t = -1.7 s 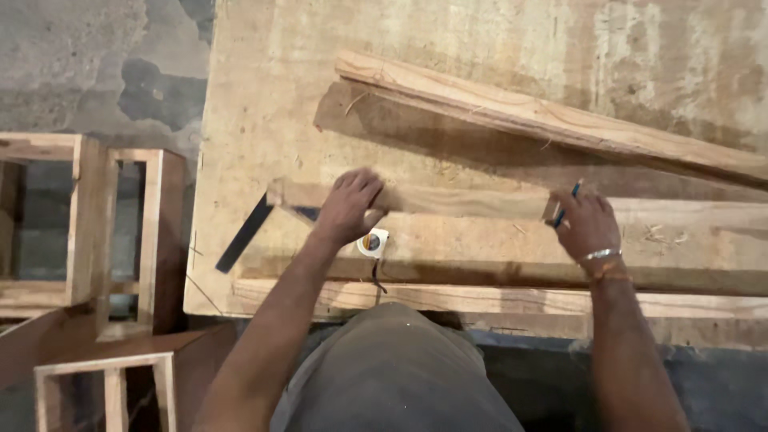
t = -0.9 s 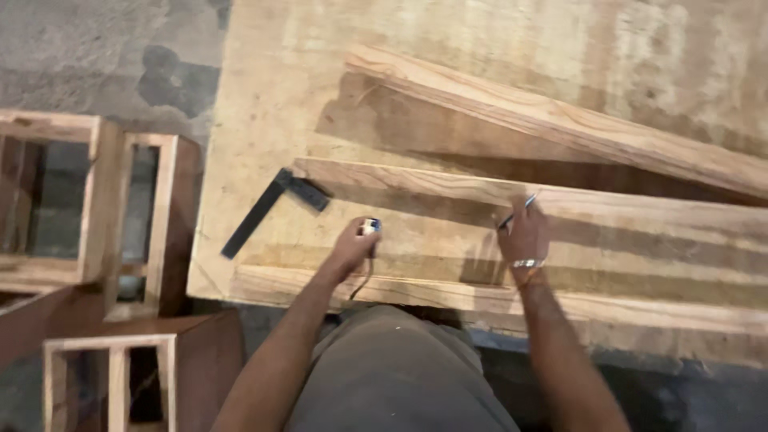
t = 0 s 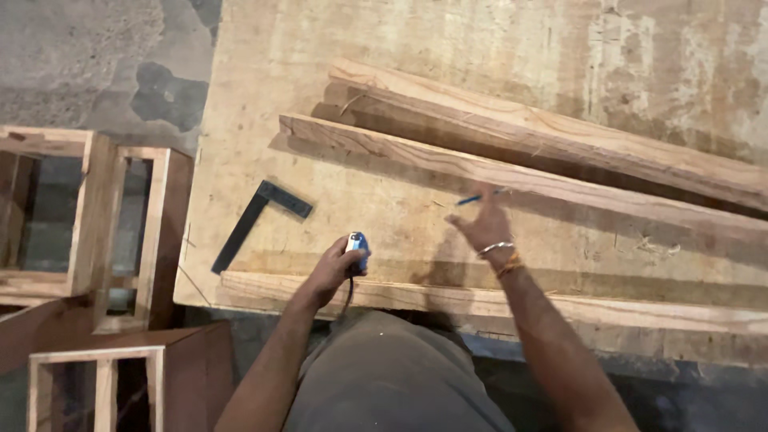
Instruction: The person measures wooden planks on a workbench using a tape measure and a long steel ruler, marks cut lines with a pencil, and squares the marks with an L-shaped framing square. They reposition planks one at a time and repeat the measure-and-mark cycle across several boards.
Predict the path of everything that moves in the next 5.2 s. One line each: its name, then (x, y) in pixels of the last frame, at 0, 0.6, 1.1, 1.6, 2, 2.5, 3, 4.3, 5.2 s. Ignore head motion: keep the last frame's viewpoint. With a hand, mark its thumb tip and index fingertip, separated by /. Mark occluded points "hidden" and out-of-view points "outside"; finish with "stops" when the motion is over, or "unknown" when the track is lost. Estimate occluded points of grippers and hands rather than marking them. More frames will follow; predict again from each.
tape measure: (358, 248) (368, 263) (355, 274) (275, 276) (300, 285) (388, 293) (342, 292) (459, 297) (411, 296)
blue pencil: (473, 199) (411, 243) (399, 254) (522, 254) (527, 285) (472, 306) hidden hidden (644, 324)
left hand: (361, 251)/(363, 242) (374, 256)/(374, 245) (373, 293)/(367, 263) (301, 272)/(297, 253) (321, 285)/(315, 277) (404, 296)/(395, 286) (352, 286)/(342, 278) (463, 298)/(452, 291) (411, 292)/(401, 285)
right hand: (450, 216)/(478, 187) (392, 257)/(390, 235) (377, 275)/(389, 259) (490, 245)/(515, 237) (513, 270)/(533, 269) (463, 287)/(454, 285) (720, 321)/(709, 318) (588, 302)/(573, 307) (647, 304)/(637, 308)

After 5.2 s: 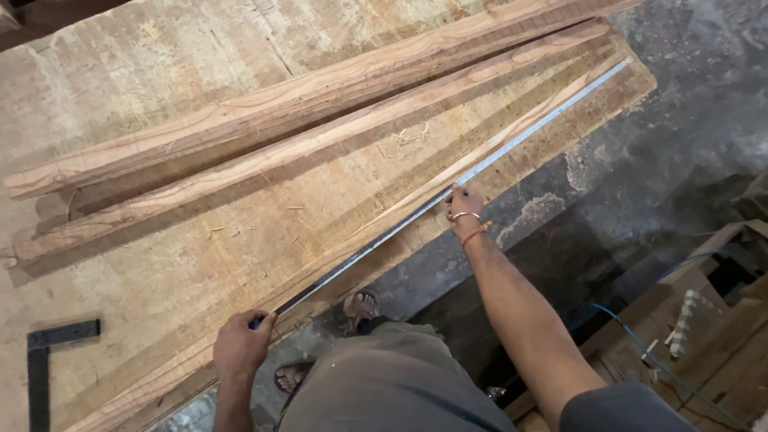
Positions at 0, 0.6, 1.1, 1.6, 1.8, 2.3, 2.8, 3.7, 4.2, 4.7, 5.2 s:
tape measure: (257, 322) (250, 326) (249, 313) (189, 357) (124, 407) outside (86, 426) outside outside stops
blue pencil: (464, 193) (461, 192) (430, 219) (397, 247) (345, 287) (237, 393) (181, 397) (131, 410) (131, 411) (134, 410) (137, 404)
left hand: (273, 316)/(265, 317) (267, 319)/(258, 319) (262, 307)/(254, 307) (199, 348)/(193, 352) (139, 395)/(134, 396) (87, 428)/(88, 425) (96, 423)/(96, 420) outside outside outside outside
right hand: (455, 178)/(451, 186) (448, 176)/(447, 185) (444, 183)/(441, 192) (380, 238)/(381, 247) (323, 282)/(320, 284) (217, 392)/(220, 398) (167, 405)/(161, 402) (114, 420)/(108, 418) (114, 421)/(110, 420) (117, 417)/(113, 417) (119, 414)/(117, 412)

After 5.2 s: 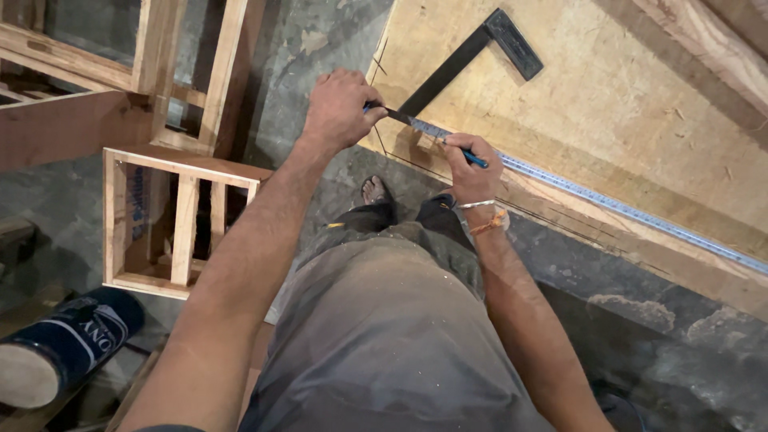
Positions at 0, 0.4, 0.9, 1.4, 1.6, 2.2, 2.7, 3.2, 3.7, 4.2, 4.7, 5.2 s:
tape measure: (370, 107) (369, 106) (370, 106) (371, 106) (374, 108) (461, 192) (475, 230) (471, 261) (501, 281) (562, 247) (585, 218) (611, 186)
blue pencil: (472, 157) (470, 157) (468, 153) (469, 152) (467, 156) (515, 198) (519, 216) (523, 234) (527, 252) (540, 190) (566, 97) (519, 9)
long wooden plank: (582, 204) (582, 204) (582, 204) (582, 204) (582, 204) (582, 204) (582, 204) (582, 204) (582, 204) (582, 204) (582, 204) (564, 174)
left hand: (384, 115)/(378, 108) (384, 114)/(377, 107) (383, 115)/(378, 107) (384, 115)/(378, 108) (385, 113)/(378, 106) (446, 190)/(442, 183) (444, 211)/(441, 205) (443, 229)/(432, 218) (489, 207)/(450, 185) (498, 157)/(515, 177) (477, 147)/(481, 153) (469, 142)/(452, 152)
right hand: (451, 146)/(452, 143) (452, 146)/(450, 144) (450, 144)/(452, 141) (447, 144)/(449, 139) (445, 149)/(447, 145) (522, 209)/(510, 201) (529, 229)/(519, 220) (516, 245)/(502, 238) (504, 259)/(507, 235) (508, 206)/(526, 179) (541, 112)/(553, 87) (491, 41)/(502, 0)

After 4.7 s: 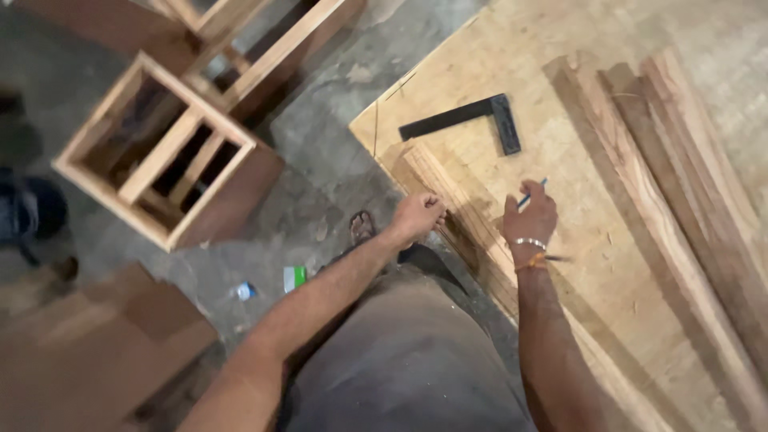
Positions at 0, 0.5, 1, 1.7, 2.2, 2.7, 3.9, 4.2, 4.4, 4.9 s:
tape measure: (495, 254) (518, 230) stops
black L-shaped square: (480, 109) (476, 108) (441, 153) (427, 161) (427, 162) (427, 162) (419, 170) (427, 160) (421, 166) (427, 158)
blue pencil: (530, 196) (520, 114) (483, 153) (470, 156) (470, 156) (487, 137) (429, 138) (450, 117) (432, 136) (452, 117)
long wooden plank: (558, 312) (510, 263) (507, 256) stops
left hand: (447, 200)/(448, 208) (442, 192)/(425, 197) (440, 193)/(434, 175) (409, 168)/(406, 172) (409, 167)/(406, 172) (409, 167)/(407, 167) stops
right hand: (508, 199)/(524, 183) (491, 128)/(510, 102) (458, 165)/(468, 145) (450, 167)/(453, 151) (450, 166)/(452, 150) (459, 155)/(475, 127) (422, 140)/(427, 137) (439, 120)/(444, 116) (425, 137)/(430, 128) (440, 121)/(448, 111)

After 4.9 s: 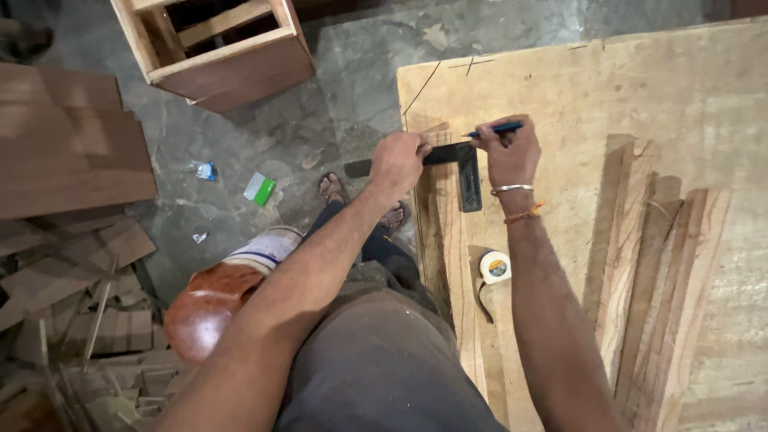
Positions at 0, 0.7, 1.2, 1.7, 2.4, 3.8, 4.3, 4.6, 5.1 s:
black L-shaped square: (449, 152) (442, 156) (448, 155) (437, 157) (438, 158) (447, 156) (479, 155) (535, 124) (541, 116)
blue pencil: (496, 130) (477, 131) (492, 130) (472, 132) (470, 136) (505, 134) (542, 219) (527, 262) (461, 297)
long wooden plank: (461, 276) (461, 276) (461, 276) (461, 276) (461, 276) (461, 276) (461, 276) (461, 276) (480, 387)
left hand: (428, 149)/(427, 146) (429, 149)/(426, 148) (430, 149)/(427, 148) (428, 151)/(423, 152) (427, 152)/(425, 148) (430, 147)/(426, 148) (461, 149)/(448, 154) (483, 164)/(502, 155) (406, 215)/(438, 206)
right hand: (482, 126)/(495, 122) (464, 128)/(479, 129) (480, 126)/(494, 125) (461, 129)/(476, 132) (456, 133)/(473, 137) (493, 139)/(501, 137) (536, 208)/(533, 200) (525, 251)/(524, 242) (455, 286)/(467, 284)

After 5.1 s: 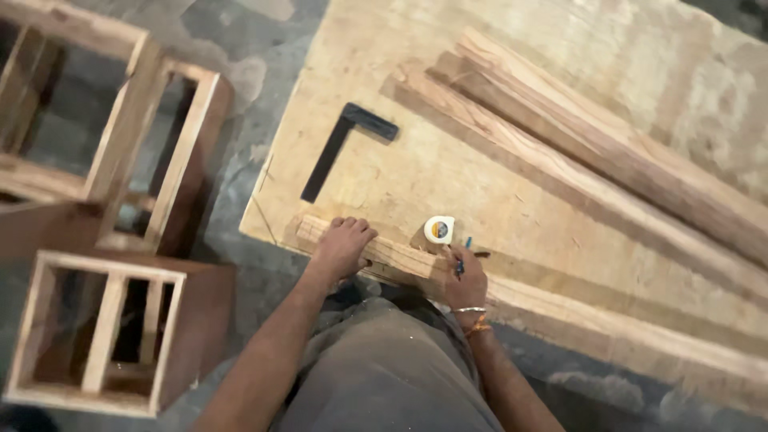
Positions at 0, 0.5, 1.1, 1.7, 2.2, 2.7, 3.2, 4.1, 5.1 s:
tape measure: (439, 229) (439, 229) (439, 229) (439, 229) (435, 229) (424, 227) (394, 263) (437, 254) (485, 295)
blue pencil: (463, 258) (576, 334) (609, 298) (620, 260) (474, 234) (454, 205) (436, 258) hidden hidden
long wooden plank: (528, 300) (541, 304) (603, 280) (608, 199) (544, 167) stops
left hand: (367, 267)/(373, 237) (366, 259)/(367, 232) (387, 214)/(383, 186) (440, 139)/(450, 103) (420, 231)/(415, 214) (411, 215)/(411, 211) (409, 248)/(406, 263) (437, 255)/(430, 249) (458, 281)/(446, 273)
right hand: (450, 258)/(455, 246) (591, 316)/(592, 324) (619, 277)/(619, 283) (619, 238)/(613, 237) (460, 234)/(458, 227) (414, 230)/(434, 212) (418, 263)/(418, 261) (659, 311)/(656, 312) (666, 345)/(653, 339)

